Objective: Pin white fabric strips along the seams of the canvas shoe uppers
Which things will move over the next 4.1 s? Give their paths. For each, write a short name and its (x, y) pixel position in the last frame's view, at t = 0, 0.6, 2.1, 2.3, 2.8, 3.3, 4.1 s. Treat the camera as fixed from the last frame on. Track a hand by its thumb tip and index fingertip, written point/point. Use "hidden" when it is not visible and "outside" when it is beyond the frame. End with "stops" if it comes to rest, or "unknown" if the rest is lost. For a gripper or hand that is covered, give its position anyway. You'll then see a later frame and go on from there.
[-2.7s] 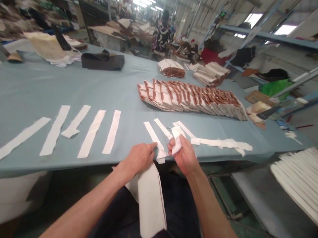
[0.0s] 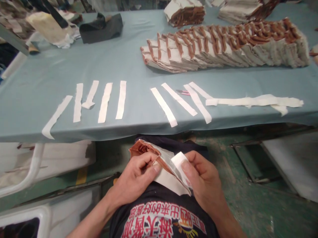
canvas shoe upper with brown lining: (163, 169) (152, 157) (161, 158) (160, 158) (162, 171) (165, 172) (163, 175)
white fabric strip: (181, 167) (168, 167) (171, 167) (171, 167) (170, 171) (173, 172) (169, 170)
left hand: (160, 164)/(160, 174) (160, 163)/(165, 169) (161, 160)/(165, 168) (162, 161)/(164, 169) (160, 167)/(160, 174) (161, 160)/(165, 171) (157, 166)/(163, 169)
right hand: (177, 159)/(179, 170) (167, 160)/(173, 169) (167, 153)/(174, 167) (167, 153)/(176, 167) (163, 157)/(173, 170) stops

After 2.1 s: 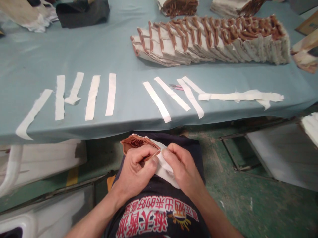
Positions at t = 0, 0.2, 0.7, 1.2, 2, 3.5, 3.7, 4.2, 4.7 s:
canvas shoe upper with brown lining: (155, 155) (155, 155) (157, 169) (160, 170) (158, 172) (157, 159) (158, 161) (163, 174) (166, 187)
white fabric strip: (166, 164) (166, 164) (165, 168) (168, 169) (164, 167) (168, 172) (168, 172) (174, 172) (178, 190)
left hand: (155, 158)/(160, 165) (156, 158)/(159, 166) (155, 164)/(155, 172) (155, 158)/(160, 168) (151, 164)/(157, 166) (154, 163)/(162, 168) (155, 162)/(161, 168) (161, 156)/(166, 165) (164, 162)/(163, 170)
right hand: (162, 150)/(169, 164) (161, 150)/(171, 164) (158, 154)/(168, 167) (160, 155)/(170, 167) (159, 156)/(167, 167) (163, 154)/(168, 164) (162, 156)/(168, 164) (179, 142)/(182, 154) (174, 158)/(185, 163)

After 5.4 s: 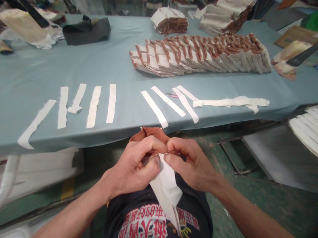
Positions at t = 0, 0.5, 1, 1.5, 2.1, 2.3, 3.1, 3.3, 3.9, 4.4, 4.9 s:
canvas shoe upper with brown lining: (160, 182) (157, 188) (156, 177) (159, 161) (165, 161) (168, 161) (172, 200) (196, 212) (194, 184) (194, 196) (185, 182)
white fabric strip: (169, 180) (164, 185) (160, 197) (171, 205) (178, 214) (176, 213) (199, 224) hidden hidden hidden hidden
left hand: (156, 156)/(163, 161) (150, 167)/(165, 165) (151, 179)/(165, 175) (171, 174)/(157, 188) (176, 191)/(162, 200) (176, 185)/(161, 190) (227, 206)/(203, 203) (199, 161)/(173, 181) (181, 165)/(182, 159) (196, 161)/(183, 163) (180, 159)/(173, 165)
right hand: (167, 155)/(179, 163) (164, 162)/(166, 168) (159, 167)/(171, 181) (174, 176)/(178, 191) (180, 185)/(184, 198) (170, 176)/(187, 194) (197, 210)/(196, 186) (222, 186)/(220, 198) (205, 123)/(202, 132) (196, 132)/(194, 130) (177, 155)/(184, 160)

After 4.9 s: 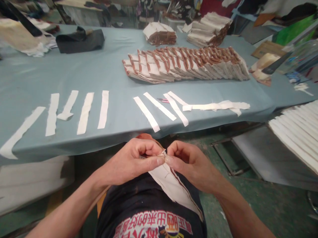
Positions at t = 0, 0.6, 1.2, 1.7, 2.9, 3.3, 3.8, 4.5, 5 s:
canvas shoe upper with brown lining: (171, 182) (163, 168) (166, 175) (162, 169) (163, 180) (160, 178) (159, 180) (158, 180) (156, 178)
left hand: (166, 160)/(161, 167) (160, 157)/(155, 165) (160, 163)/(159, 166) (159, 162)/(163, 167) (155, 165)/(157, 171) (156, 163)/(158, 173) (155, 171)/(156, 177) (154, 174)/(154, 179) (154, 170)/(156, 176)
right hand: (164, 157)/(172, 162) (169, 155)/(167, 162) (165, 160)/(167, 163) (165, 161)/(167, 165) (158, 165)/(163, 171) (160, 165)/(162, 168) (164, 164)/(165, 173) (161, 168)/(160, 173) (162, 167)/(162, 174)

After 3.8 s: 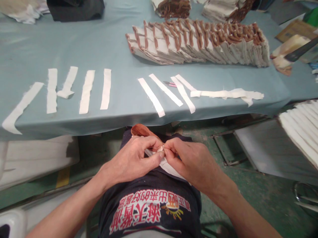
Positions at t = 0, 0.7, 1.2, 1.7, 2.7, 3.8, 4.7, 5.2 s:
canvas shoe upper with brown lining: (164, 161) (162, 161) (161, 159) (161, 159) (163, 159) (141, 143) (132, 137) (127, 134)
white fabric strip: (152, 97) (152, 97) (152, 97) (152, 97) (152, 97) (152, 97) (152, 97) (142, 94)
left hand: (160, 152)/(161, 158) (159, 155)/(159, 159) (159, 152)/(161, 157) (162, 151)/(159, 158) (157, 144)/(160, 157) (148, 145)/(141, 158) unknown
right hand: (169, 146)/(170, 155) (166, 150)/(164, 155) (167, 149)/(166, 156) (165, 150)/(167, 158) (163, 144)/(166, 149) (150, 155)/(153, 160) (145, 83)/(148, 83) (138, 86)/(141, 90)

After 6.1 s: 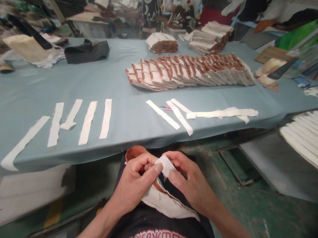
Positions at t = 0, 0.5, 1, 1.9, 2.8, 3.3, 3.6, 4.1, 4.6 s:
canvas shoe upper with brown lining: (161, 197) (160, 194) (148, 192) (148, 186) (147, 183) (149, 183) (150, 183) (147, 180) (150, 184)
white fabric strip: (165, 165) (163, 171) (157, 186) (167, 182) (165, 176) (164, 177) (157, 183) (160, 194) (159, 192)
left hand: (163, 164)/(158, 175) (154, 161)/(157, 171) (145, 165)/(145, 185) (152, 174)/(146, 191) (151, 172)/(145, 188) (150, 170)/(152, 186) (152, 183)/(152, 186) (150, 183)/(148, 191) (149, 183)/(146, 185)
right hand: (164, 172)/(161, 161) (166, 170)/(167, 178) (161, 186)/(160, 195) (158, 178)/(160, 187) (154, 173)/(161, 181) (156, 174)/(159, 178) (154, 175)/(157, 179) (152, 175)/(155, 175) (159, 170)/(158, 170)

